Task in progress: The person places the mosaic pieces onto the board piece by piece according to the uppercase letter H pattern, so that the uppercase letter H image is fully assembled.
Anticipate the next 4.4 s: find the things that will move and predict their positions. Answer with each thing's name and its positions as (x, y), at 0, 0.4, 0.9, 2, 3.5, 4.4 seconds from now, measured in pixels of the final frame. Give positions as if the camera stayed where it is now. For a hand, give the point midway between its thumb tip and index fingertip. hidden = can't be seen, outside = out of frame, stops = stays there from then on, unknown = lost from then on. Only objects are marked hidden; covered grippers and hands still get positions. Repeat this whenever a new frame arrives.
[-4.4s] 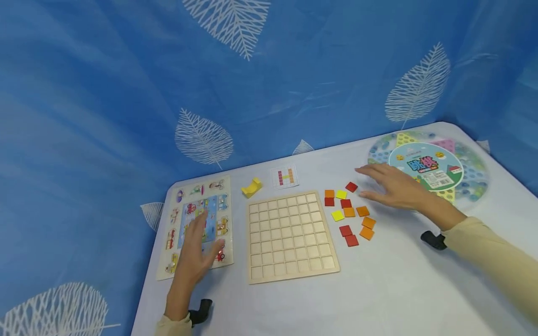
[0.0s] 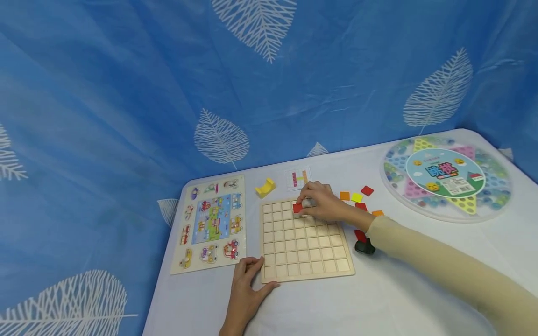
red square mosaic tile: (298, 208) (288, 211) stops
right hand: (300, 211) (289, 213) (288, 214) (289, 218) (359, 225) (364, 234)

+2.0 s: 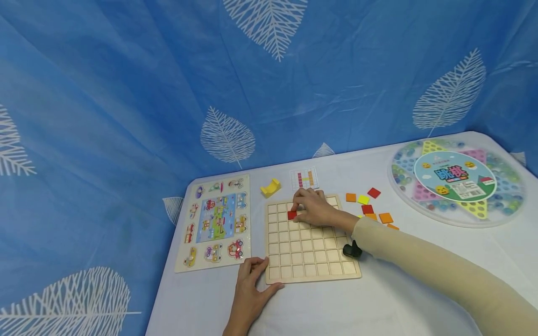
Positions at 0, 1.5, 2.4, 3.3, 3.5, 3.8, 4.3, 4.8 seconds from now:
red square mosaic tile: (368, 236) (368, 236) (368, 232) (368, 232) (368, 232) (368, 232) (350, 228) (304, 222)
right hand: (295, 219) (366, 227) (371, 237) (371, 237) (371, 237) (371, 237) (354, 232) (308, 225)

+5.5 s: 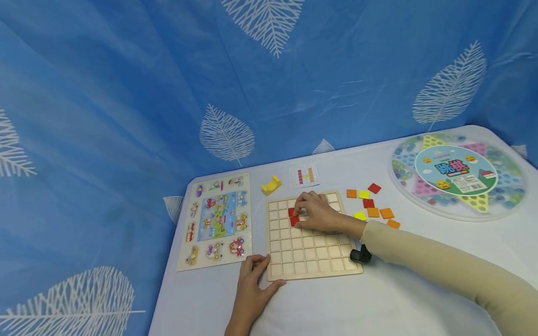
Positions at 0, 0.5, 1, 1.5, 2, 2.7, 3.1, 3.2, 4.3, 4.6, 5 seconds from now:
red square mosaic tile: (375, 242) (375, 242) (375, 242) (375, 242) (375, 242) (374, 239) (375, 239) (374, 239) (361, 235) (331, 231) (300, 230)
right hand: (297, 224) (295, 225) (300, 222) (358, 205) (375, 238) (379, 242) (379, 242) (378, 242) (365, 239) (336, 235) (304, 233)

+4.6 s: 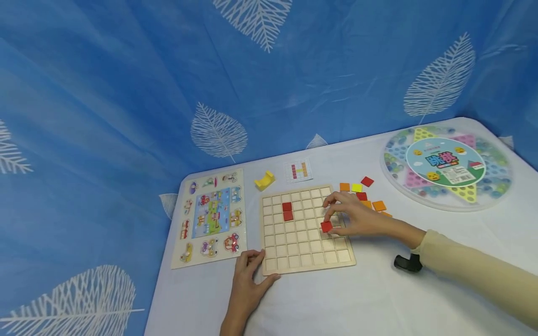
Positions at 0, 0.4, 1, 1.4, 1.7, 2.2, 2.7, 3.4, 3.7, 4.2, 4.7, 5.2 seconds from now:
red square mosaic tile: (326, 226) (295, 226) (291, 225) stops
right hand: (331, 230) (299, 229) (293, 228) (293, 230) (293, 230) (295, 229) (343, 204) (367, 196) (366, 200) (365, 201) (364, 202) (361, 204)

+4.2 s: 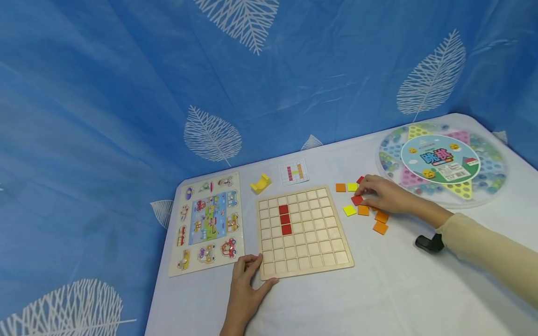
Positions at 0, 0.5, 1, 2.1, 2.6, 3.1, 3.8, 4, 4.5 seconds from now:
red square mosaic tile: (357, 200) (357, 201) (353, 202) (290, 241) stops
right hand: (361, 200) (360, 202) (357, 204) (293, 244) (291, 245) (294, 242) (357, 188) (360, 188) (362, 190)

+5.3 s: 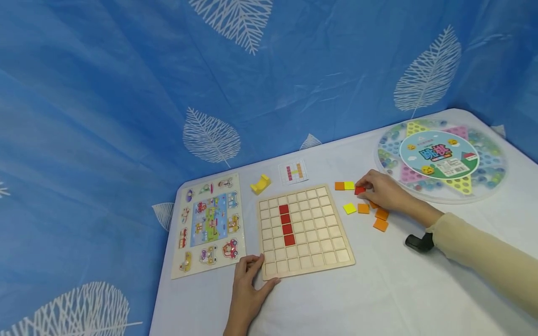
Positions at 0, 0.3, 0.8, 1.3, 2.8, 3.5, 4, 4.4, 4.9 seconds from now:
red square mosaic tile: (360, 189) (359, 192) (358, 194) (332, 204) (289, 249) stops
right hand: (361, 192) (359, 195) (358, 197) (333, 208) (289, 255) (330, 218) (351, 209) stops

